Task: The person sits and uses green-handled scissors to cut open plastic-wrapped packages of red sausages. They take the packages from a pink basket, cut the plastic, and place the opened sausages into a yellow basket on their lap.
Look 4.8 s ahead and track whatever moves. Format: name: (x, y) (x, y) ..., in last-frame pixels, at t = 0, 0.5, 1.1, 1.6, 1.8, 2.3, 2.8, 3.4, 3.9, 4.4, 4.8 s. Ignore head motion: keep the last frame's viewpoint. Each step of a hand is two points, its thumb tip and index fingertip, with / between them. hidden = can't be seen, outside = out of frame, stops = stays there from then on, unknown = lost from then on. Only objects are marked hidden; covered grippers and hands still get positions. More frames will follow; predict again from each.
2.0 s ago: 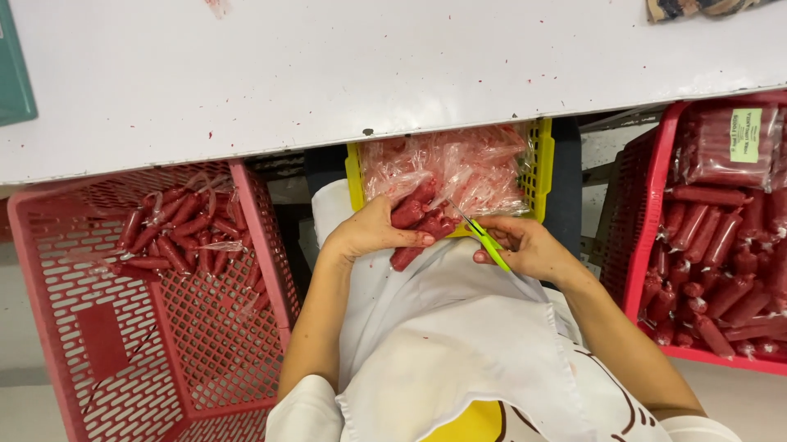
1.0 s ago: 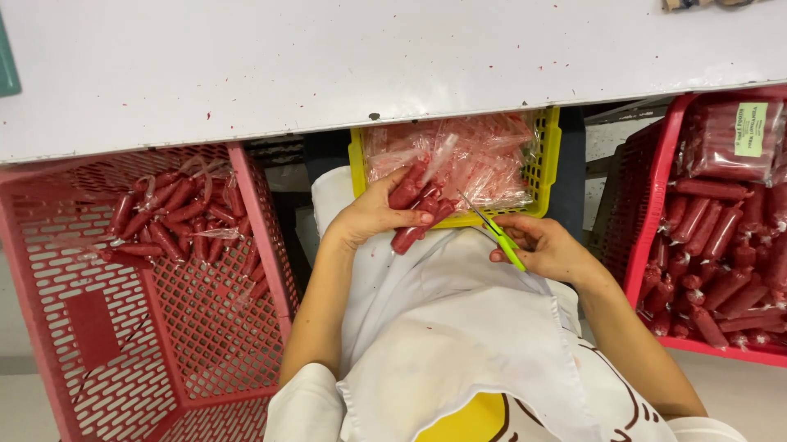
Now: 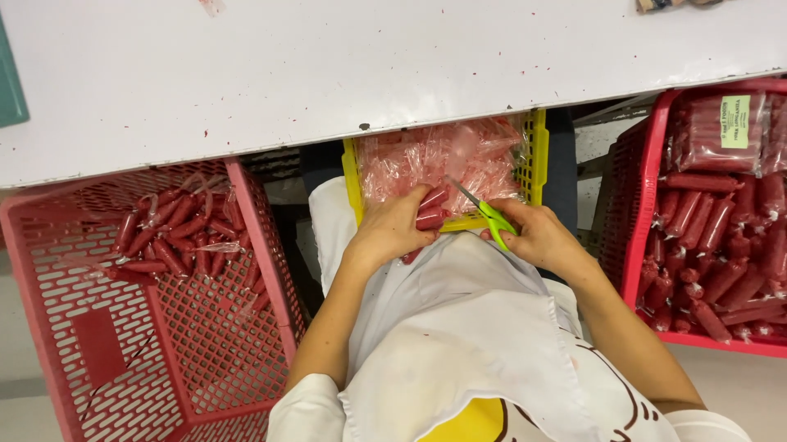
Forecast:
green-handled scissors: (486, 211) (515, 210) outside outside outside (566, 71) (437, 15) (440, 17) (443, 15) (440, 19) (436, 14)
bunch of red sausages: (425, 217) (442, 187) outside outside outside hidden hidden hidden hidden hidden hidden
bunch of red sausages: hidden hidden hidden hidden hidden hidden hidden (171, 232) (189, 226) (139, 233) (158, 236)
left hand: (438, 240)/(434, 192) (465, 189)/(447, 161) (575, 268)/(597, 241) (456, 227)/(462, 209) (410, 223)/(413, 205) (290, 207)/(313, 204) (200, 248)/(187, 228) (185, 222)/(169, 212) (225, 221)/(194, 209) (159, 226)/(151, 237) (179, 244)/(173, 247)
right hand: (496, 235)/(482, 201) (499, 236)/(511, 190) outside outside outside (568, 107)/(576, 57) (427, 43)/(433, 19) (431, 41)/(435, 19) (434, 41)/(438, 17) (433, 45)/(435, 19) (439, 44)/(432, 16)

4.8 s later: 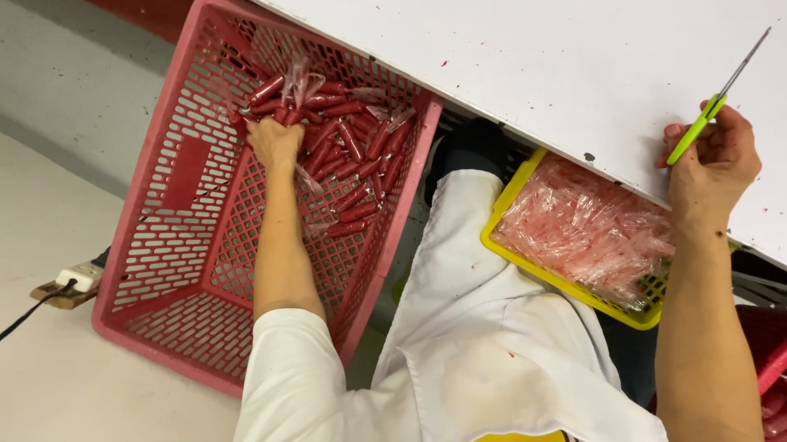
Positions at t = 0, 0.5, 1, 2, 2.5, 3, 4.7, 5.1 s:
green-handled scissors: (712, 108) (719, 100) (697, 107) (677, 87) (647, 167) (595, 282) (610, 302) (633, 285)
bunch of red sausages: (285, 115) (292, 125) (302, 139) hidden hidden (545, 230) (540, 236) (577, 295)
left hand: (298, 135)/(289, 133) (303, 152)/(286, 131) (328, 156)/(305, 140) (444, 135)/(445, 97) unknown
right hand: (687, 134)/(707, 108) (685, 121)/(708, 102) (663, 123)/(702, 103) (646, 116)/(682, 80) (625, 189)/(656, 158) (593, 302)/(604, 271) (599, 318)/(599, 290) (611, 292)/(638, 265)

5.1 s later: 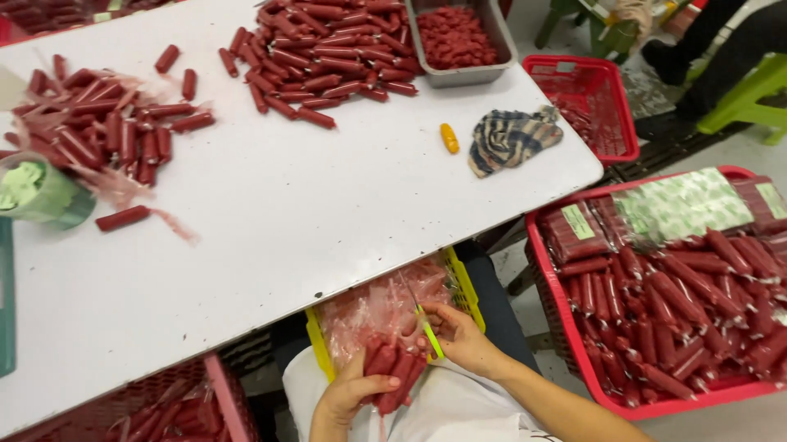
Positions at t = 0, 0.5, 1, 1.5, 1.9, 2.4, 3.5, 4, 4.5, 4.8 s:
green-handled scissors: (425, 323) (439, 297) (448, 343) (442, 345) (439, 341) (446, 340) (456, 324) (423, 355) (416, 338) (413, 339)
bunch of red sausages: (393, 371) (390, 375) (371, 328) (373, 340) (371, 342) (383, 345) (386, 342) (331, 306) stops
left hand: (399, 384)/(402, 345) (392, 390)/(400, 347) (369, 349)/(383, 297) (373, 363)/(390, 306) (369, 361)/(383, 296) (387, 362)/(396, 309) (400, 352)/(404, 318) (350, 291)/(327, 294) (352, 295)/(323, 301) (349, 299)/(314, 302)
right hand: (418, 342)/(416, 308) (426, 320)/(428, 298) (448, 362)/(432, 328) (447, 368)/(430, 335) (444, 365)/(429, 330) (451, 362)/(435, 330) (459, 347)/(449, 316) (429, 384)/(413, 346) (416, 359)/(405, 334) (416, 361)/(404, 338)

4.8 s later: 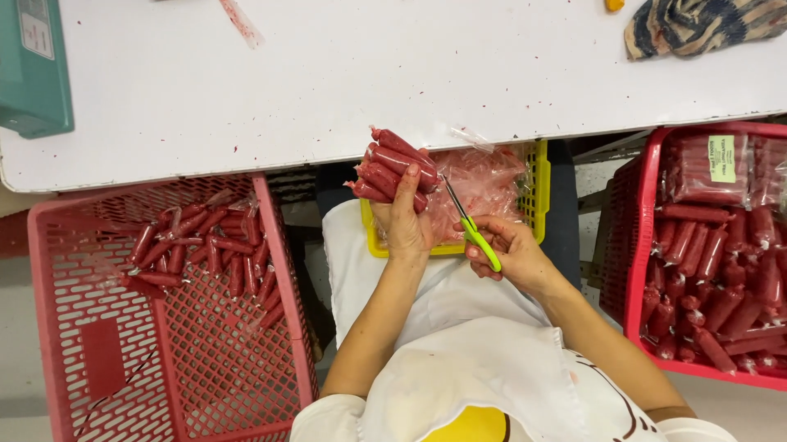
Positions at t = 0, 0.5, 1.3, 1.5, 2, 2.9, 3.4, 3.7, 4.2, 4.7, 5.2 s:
green-handled scissors: (471, 228) (472, 229) (699, 241) outside outside outside (595, 83) (375, 75) (379, 68) (383, 68) (387, 68)
bunch of red sausages: (395, 171) (396, 169) (644, 232) outside outside hidden hidden hidden hidden hidden hidden
bunch of red sausages: hidden hidden hidden hidden hidden hidden hidden (236, 223) (204, 239) (221, 241) (244, 215)
left hand: (420, 163)/(377, 154) (422, 163)/(385, 159) (604, 274)/(610, 213) (558, 250)/(569, 226) (473, 214)/(482, 199) (346, 175)/(337, 168) (203, 264)/(190, 261) (260, 226)/(250, 215) (208, 236)/(199, 229) (244, 253)/(218, 239) (266, 207)/(240, 199)
right hand: (467, 250)/(460, 224) (470, 251)/(464, 229) (694, 233)/(655, 194) outside outside outside (590, 89)/(570, 66) (382, 96)/(369, 74) (368, 85)/(373, 72) (376, 87)/(376, 71) (385, 89)/(380, 70)

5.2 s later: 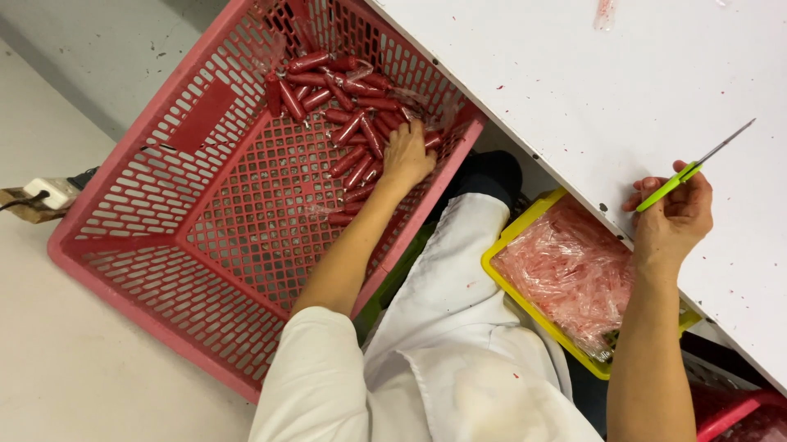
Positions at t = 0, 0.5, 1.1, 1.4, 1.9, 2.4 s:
bunch of red sausages: (408, 138) (413, 135) (376, 116) (375, 124) (316, 89) (352, 121)
left hand: (433, 152)/(418, 124) (420, 156)/(413, 145) (399, 136)/(393, 120) (366, 146)/(384, 133) (334, 100)/(318, 92) (357, 145)/(340, 113)

